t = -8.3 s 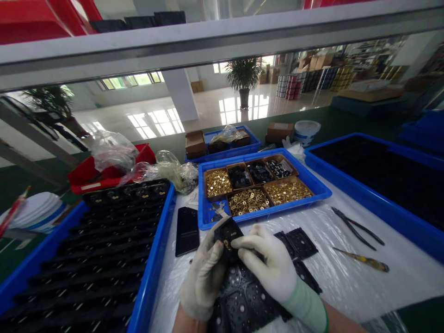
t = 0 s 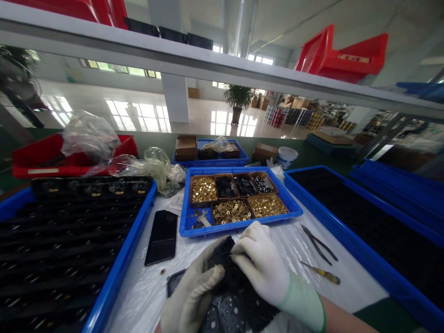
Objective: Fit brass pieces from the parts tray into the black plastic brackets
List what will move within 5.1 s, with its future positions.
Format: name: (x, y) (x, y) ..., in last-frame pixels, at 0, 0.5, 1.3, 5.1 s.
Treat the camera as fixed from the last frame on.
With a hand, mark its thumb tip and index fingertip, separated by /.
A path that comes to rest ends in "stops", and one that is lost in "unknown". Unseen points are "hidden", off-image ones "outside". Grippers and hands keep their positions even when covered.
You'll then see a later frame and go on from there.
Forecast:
black plastic bracket: (225, 258) (220, 252) (222, 250) (214, 249)
left hand: (219, 263)/(230, 238) (205, 256)/(214, 239) (208, 254)/(215, 237) (202, 254)/(209, 236)
right hand: (237, 250)/(236, 258) (249, 195)/(246, 197) (241, 182)/(245, 181) (222, 242)/(217, 250)

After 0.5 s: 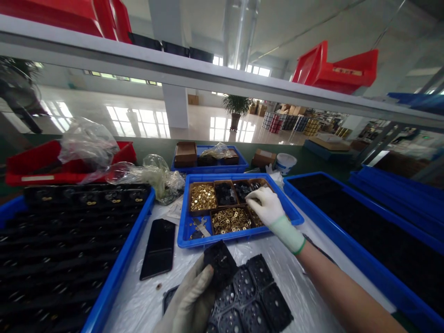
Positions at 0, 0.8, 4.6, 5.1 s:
black plastic bracket: (220, 265) (221, 262) (213, 262) (209, 262)
right hand: (249, 203)/(245, 205) (240, 189)/(244, 188) (222, 254)/(216, 262) (220, 254)/(212, 258)

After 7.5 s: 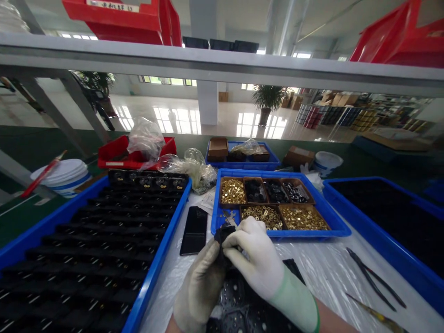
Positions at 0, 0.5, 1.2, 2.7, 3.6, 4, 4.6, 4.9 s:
brass ring piece: hidden hidden hidden hidden hidden (249, 212) (223, 252) (224, 253)
left hand: (217, 241)/(226, 235) (213, 246)/(216, 230) (211, 246)/(213, 231) (214, 242)/(214, 231) (218, 244)/(217, 236) (217, 250)/(219, 227) (224, 261)/(215, 226) (227, 262)/(215, 226)
right hand: (227, 247)/(225, 254) (221, 251)/(221, 253) (219, 251)/(220, 252) (249, 216)/(242, 214) (252, 216)/(249, 217) (252, 214)/(246, 212) (228, 254)/(222, 255) (227, 255)/(226, 252)

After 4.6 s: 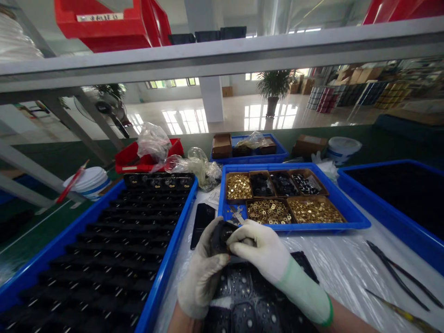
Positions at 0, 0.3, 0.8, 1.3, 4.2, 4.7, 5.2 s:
black plastic bracket: (224, 239) (225, 240) (225, 237) (222, 235) (215, 243) (222, 240) (223, 241)
brass ring piece: (228, 246) (230, 247) (225, 245) (222, 242) (208, 242) (216, 244) (221, 249)
left hand: (227, 256)/(219, 222) (230, 257)/(219, 221) (222, 249)/(220, 220) (220, 247)/(219, 219) (204, 245)/(210, 235) (211, 240)/(217, 231) (217, 249)/(222, 223)
right hand: (233, 248)/(227, 249) (232, 249)/(231, 247) (236, 239)/(226, 240) (233, 245)/(225, 248) (303, 204)/(300, 206) (251, 225)/(249, 222) (232, 255)/(225, 256)

